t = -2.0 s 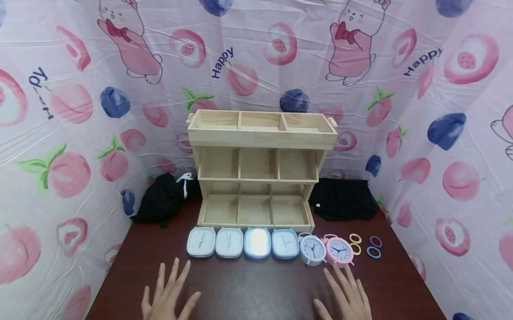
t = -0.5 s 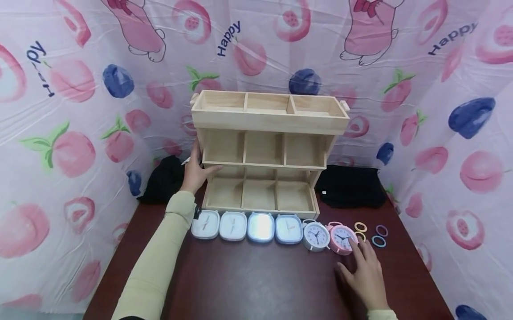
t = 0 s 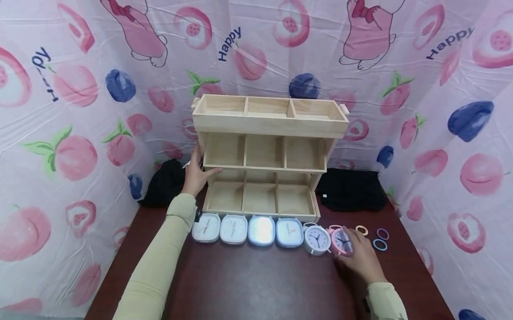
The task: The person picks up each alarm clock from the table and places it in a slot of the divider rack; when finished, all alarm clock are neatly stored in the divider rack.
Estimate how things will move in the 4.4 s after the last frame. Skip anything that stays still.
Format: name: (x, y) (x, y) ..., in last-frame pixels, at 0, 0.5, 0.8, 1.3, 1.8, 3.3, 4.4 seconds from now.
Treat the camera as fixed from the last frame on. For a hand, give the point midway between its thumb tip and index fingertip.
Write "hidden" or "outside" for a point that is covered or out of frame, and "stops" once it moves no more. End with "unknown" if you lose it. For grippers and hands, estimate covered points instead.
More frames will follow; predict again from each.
pink round twin-bell alarm clock: (342, 242) (342, 240) (345, 237) (326, 209) (297, 198) (296, 205) (296, 205)
white round twin-bell alarm clock: (317, 240) (317, 240) (317, 240) (317, 240) (317, 240) (314, 239) (319, 254)
right hand: (344, 243) (342, 240) (347, 235) (328, 211) (301, 198) (313, 232) (321, 255)

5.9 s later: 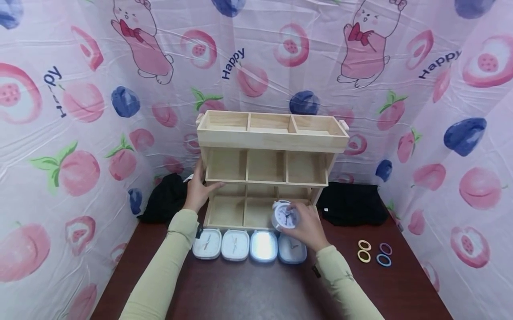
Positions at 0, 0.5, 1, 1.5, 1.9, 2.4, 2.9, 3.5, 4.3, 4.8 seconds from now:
white round twin-bell alarm clock: (285, 216) (266, 210) (262, 216) stops
blue square alarm clock: (293, 249) (293, 249) (293, 249) (293, 249) (293, 249) (290, 252) (297, 262) (303, 266) (262, 225) (228, 210)
right hand: (289, 220) (268, 213) (265, 220) (271, 223) (282, 235) (289, 252) (299, 264) (303, 267) (264, 227) (231, 210)

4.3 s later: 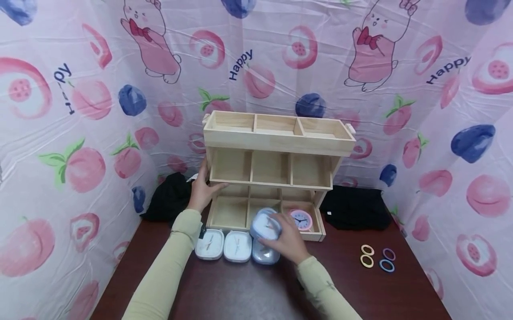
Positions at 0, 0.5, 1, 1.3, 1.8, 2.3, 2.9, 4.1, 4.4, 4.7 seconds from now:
blue square alarm clock: (267, 227) (232, 211) (227, 213) (229, 214) (233, 215) stops
blue square alarm clock: (265, 252) (265, 252) (265, 252) (265, 252) (265, 252) (264, 251) (275, 261) (318, 194) (315, 172) (310, 170)
right hand: (267, 228) (234, 211) (231, 215) (235, 219) (248, 227) (266, 250) (278, 260) (321, 197) (318, 176) (313, 173)

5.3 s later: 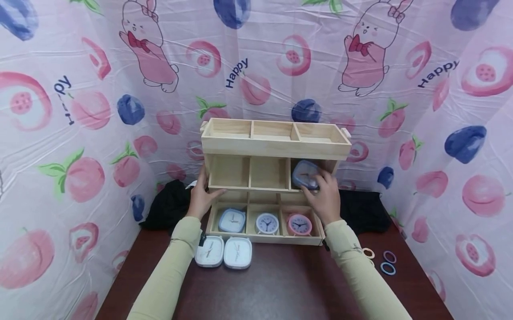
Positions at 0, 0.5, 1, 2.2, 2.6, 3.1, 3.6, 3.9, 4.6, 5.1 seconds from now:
white square alarm clock: (237, 252) (237, 252) (236, 253) (263, 270) (272, 267) (278, 221) (274, 178) (269, 172) stops
right hand: (310, 184) (272, 216) (239, 250) (268, 268) (276, 267) (282, 223) (277, 181) (270, 177) (266, 188) (227, 235)

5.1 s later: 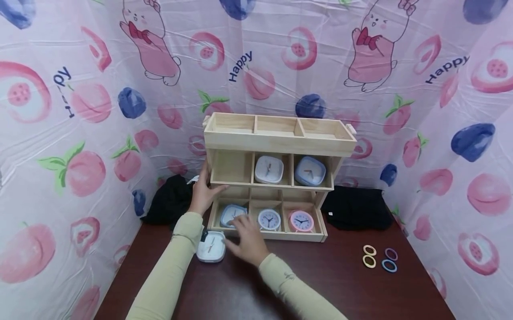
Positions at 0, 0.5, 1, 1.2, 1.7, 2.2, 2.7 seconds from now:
white square alarm clock: (211, 247) (209, 248) (218, 252) (224, 255) (242, 240) (236, 182) (233, 167)
right hand: (229, 231) (212, 250) (220, 254) (228, 256) (245, 245) (242, 192) (236, 175)

